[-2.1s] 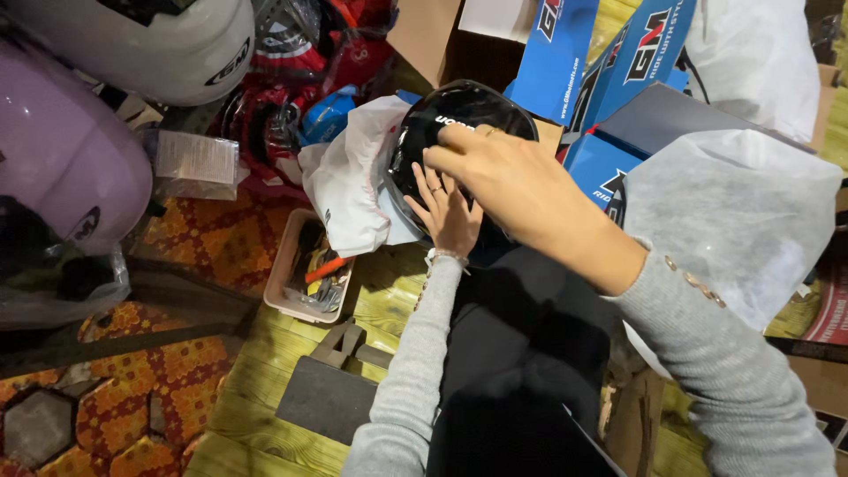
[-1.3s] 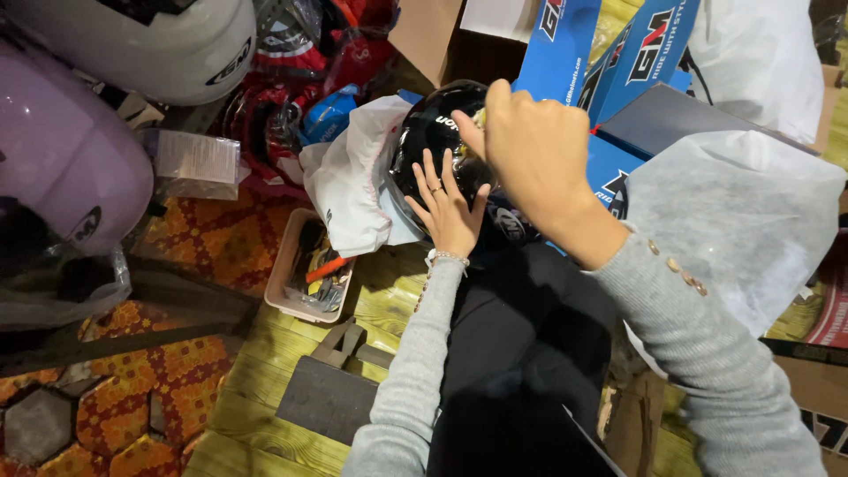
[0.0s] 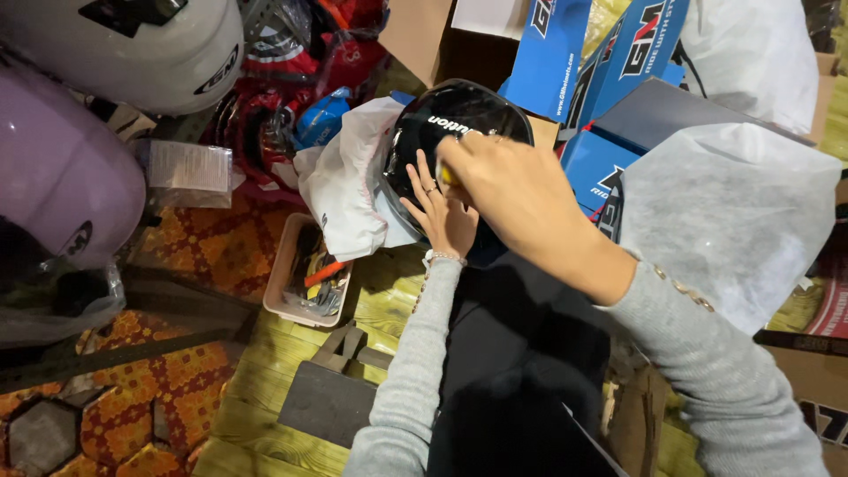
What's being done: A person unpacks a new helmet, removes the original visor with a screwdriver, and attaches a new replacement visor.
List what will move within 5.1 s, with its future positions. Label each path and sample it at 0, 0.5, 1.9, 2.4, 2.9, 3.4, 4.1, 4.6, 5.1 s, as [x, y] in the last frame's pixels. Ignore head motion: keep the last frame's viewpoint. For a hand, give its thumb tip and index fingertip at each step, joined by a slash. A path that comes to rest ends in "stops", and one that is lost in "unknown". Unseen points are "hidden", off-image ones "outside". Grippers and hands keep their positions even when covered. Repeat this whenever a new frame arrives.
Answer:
glossy black helmet with visor: [460, 168] [460, 169] [459, 170] [461, 169] [469, 172] [469, 173] [463, 170] [471, 178] [482, 177]
yellow-handled screwdriver: [448, 174] [458, 175] [448, 162] [455, 134] [647, 62] [633, 118] [614, 187] stops
left hand: [471, 206]/[443, 168] [481, 201]/[442, 161] [471, 205]/[441, 163] [482, 206]/[442, 166] [481, 190]/[434, 161] [483, 191]/[438, 161] [497, 162]/[481, 142] [535, 128]/[512, 134] [422, 135]/[434, 159]
right hand: [457, 199]/[455, 168] [458, 192]/[463, 162] [454, 187]/[451, 163] [445, 159]/[457, 116] [653, 58]/[674, 20] [595, 160]/[622, 134] [503, 172]/[521, 149] [501, 163]/[507, 145] [497, 117]/[519, 77]

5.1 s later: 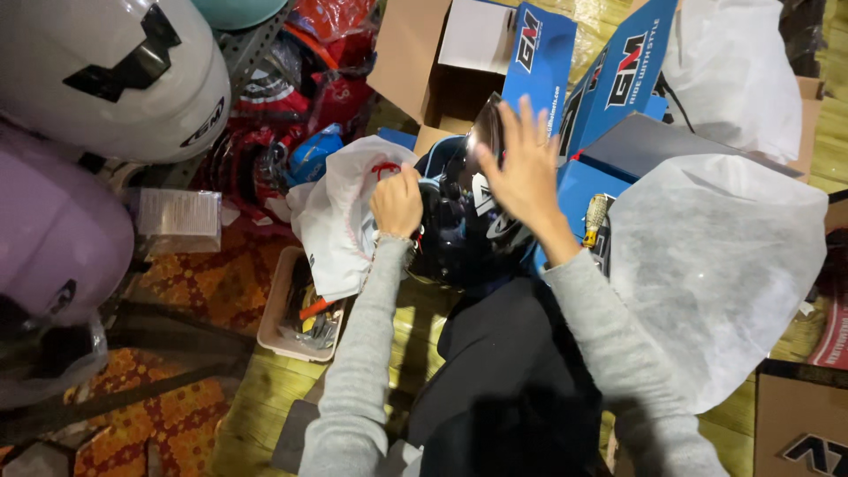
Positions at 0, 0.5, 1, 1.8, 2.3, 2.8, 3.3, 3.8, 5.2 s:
glossy black helmet with visor: [469, 209] [471, 206] [465, 204] [519, 171] [463, 205] [460, 204] [460, 203] [467, 209] [462, 204]
white drawstring helmet bag with black logo: [342, 215] [342, 215] [342, 215] [342, 215] [342, 215] [352, 211] [265, 186] [483, 172] [470, 197]
left hand: [408, 170]/[421, 192] [416, 186]/[427, 185] [409, 252]/[380, 224] [444, 187]/[458, 198] [401, 211]/[419, 224] [382, 257]/[332, 224] [329, 223]/[298, 200] [401, 224]/[406, 212] [363, 211]/[346, 201]
right hand: [479, 154]/[499, 114] [490, 137]/[490, 116] [534, 166]/[504, 181] [589, 124]/[592, 120] [511, 164]/[524, 158] [506, 166]/[521, 156] [469, 203]/[465, 170] [501, 198]/[518, 168] [472, 171]/[475, 135]

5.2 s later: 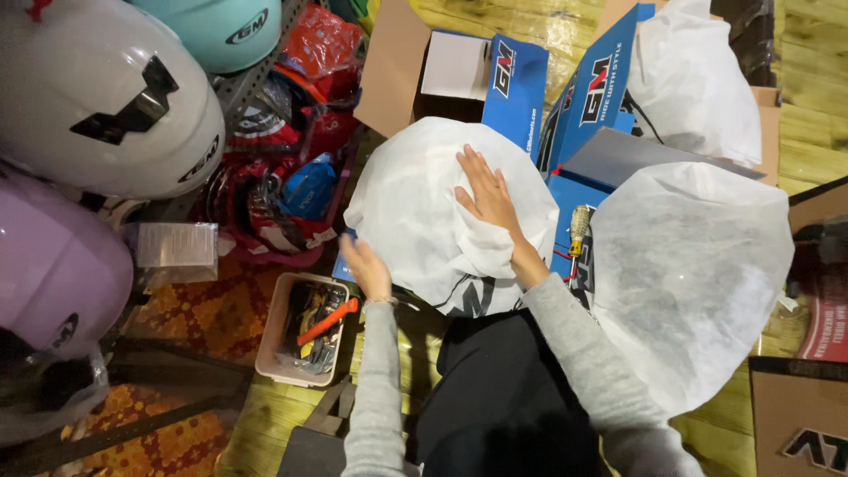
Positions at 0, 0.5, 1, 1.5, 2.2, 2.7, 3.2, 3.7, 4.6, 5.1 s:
glossy black helmet with visor: [448, 223] [449, 224] [447, 223] [455, 221] [454, 216] stops
white drawstring helmet bag with black logo: [448, 215] [465, 210] [484, 210] [463, 210] [454, 202] [474, 207] [480, 212] [473, 208] [466, 195] [463, 207]
left hand: [354, 235]/[337, 226] [457, 222]/[430, 186] [504, 222]/[425, 156] [441, 230]/[403, 155] [409, 235]/[363, 172] [416, 182]/[412, 151] [426, 189]/[408, 169] [426, 189]/[411, 200] [420, 179]/[418, 159] [426, 189]/[408, 173]
right hand: [455, 191]/[455, 158] [456, 206]/[448, 168] [472, 215]/[483, 170] [455, 202]/[447, 168] [424, 212]/[418, 185] [428, 233]/[424, 187] [449, 219]/[425, 181] [437, 216]/[436, 190] [436, 225]/[423, 190] [489, 178]/[475, 156]

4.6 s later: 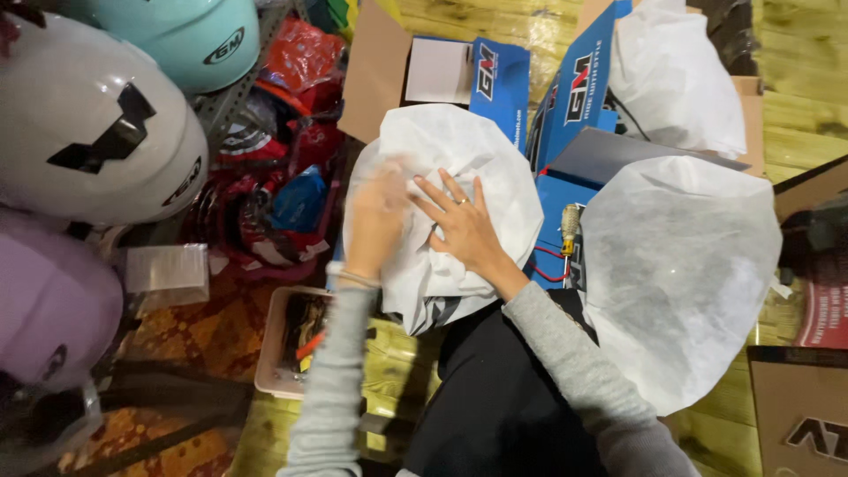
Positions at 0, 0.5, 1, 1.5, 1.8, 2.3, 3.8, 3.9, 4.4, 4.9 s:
glossy black helmet with visor: [450, 220] [447, 223] [438, 215] [441, 212] [441, 213] [434, 222] [430, 221] [432, 221] [427, 217] [436, 221]
white drawstring helmet bag with black logo: [447, 215] [444, 221] [432, 212] [427, 206] [428, 207] [423, 220] [420, 219] [422, 219] [417, 214] [423, 220]
left hand: [405, 193]/[403, 173] [413, 202]/[394, 186] [440, 173]/[421, 159] [460, 222]/[449, 197] [462, 226]/[456, 194] [456, 226]/[448, 187] [467, 243]/[452, 198] [470, 240]/[452, 195] [475, 234]/[455, 182] [465, 222]/[448, 183]
right hand: [425, 238]/[410, 204] [475, 188]/[460, 166] [434, 167]/[424, 151] [470, 160]/[463, 152] [457, 305]/[456, 298] [439, 340]/[445, 345] [526, 140]/[513, 121] [514, 175]/[507, 163] [507, 166]/[500, 165] [551, 144]/[540, 127]

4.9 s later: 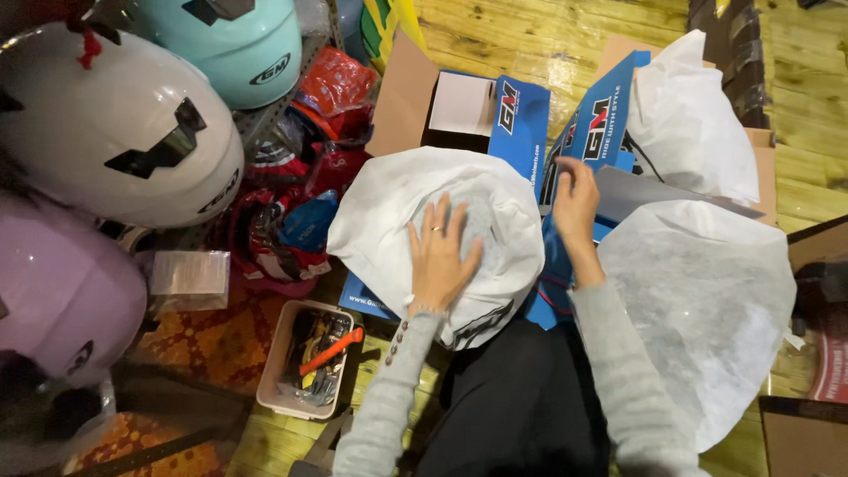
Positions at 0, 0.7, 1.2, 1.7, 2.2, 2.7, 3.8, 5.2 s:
glossy black helmet with visor: [453, 245] [450, 248] [450, 251] [447, 250] [448, 241] [447, 232] [448, 281] [453, 284]
white drawstring helmet bag with black logo: [441, 244] [440, 248] [439, 250] [442, 250] [444, 241] [445, 277] [460, 366] [380, 323]
left hand: [481, 248]/[467, 209] [406, 199]/[404, 195] [401, 187]/[412, 187] [401, 226]/[381, 231] [391, 232]/[374, 223] [333, 228]/[361, 210] [384, 212]/[395, 216] [521, 263]/[505, 205]
right hand: [569, 180]/[558, 163] [482, 218]/[489, 209] [495, 193]/[493, 184] [513, 215]/[504, 245] [517, 213]/[517, 211] [548, 202]/[533, 197] [498, 215]/[490, 208] [483, 207]/[485, 208]

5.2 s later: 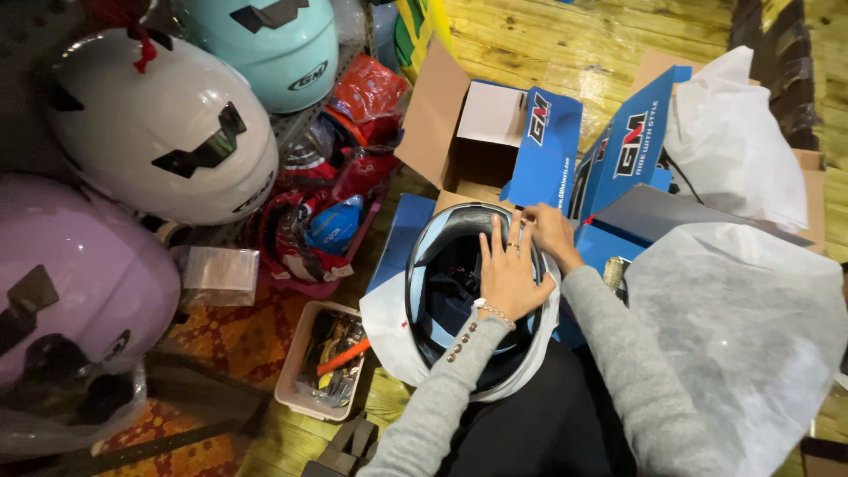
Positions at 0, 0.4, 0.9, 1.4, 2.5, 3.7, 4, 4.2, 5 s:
glossy black helmet with visor: [477, 298] [476, 295] [467, 300] [471, 303] [485, 270] [485, 278] [484, 276] stops
white drawstring helmet bag with black logo: [400, 331] [400, 334] [390, 325] [388, 315] [429, 305] [491, 218] [489, 209] [489, 208] [470, 204]
left hand: [549, 281]/[536, 221] [542, 259]/[527, 222] [505, 209]/[505, 193] [506, 206]/[496, 207] [417, 212]/[420, 177] [411, 239]/[407, 230] [400, 240]/[404, 233] [416, 245]/[410, 238] [407, 311]/[397, 296]
right hand: [511, 220]/[513, 222] [506, 184]/[507, 188] [514, 178]/[512, 183] [502, 186]/[501, 193] [504, 198]/[488, 167] [421, 282]/[447, 236] [422, 273]/[430, 231] [424, 268]/[435, 231] [418, 278]/[418, 251]

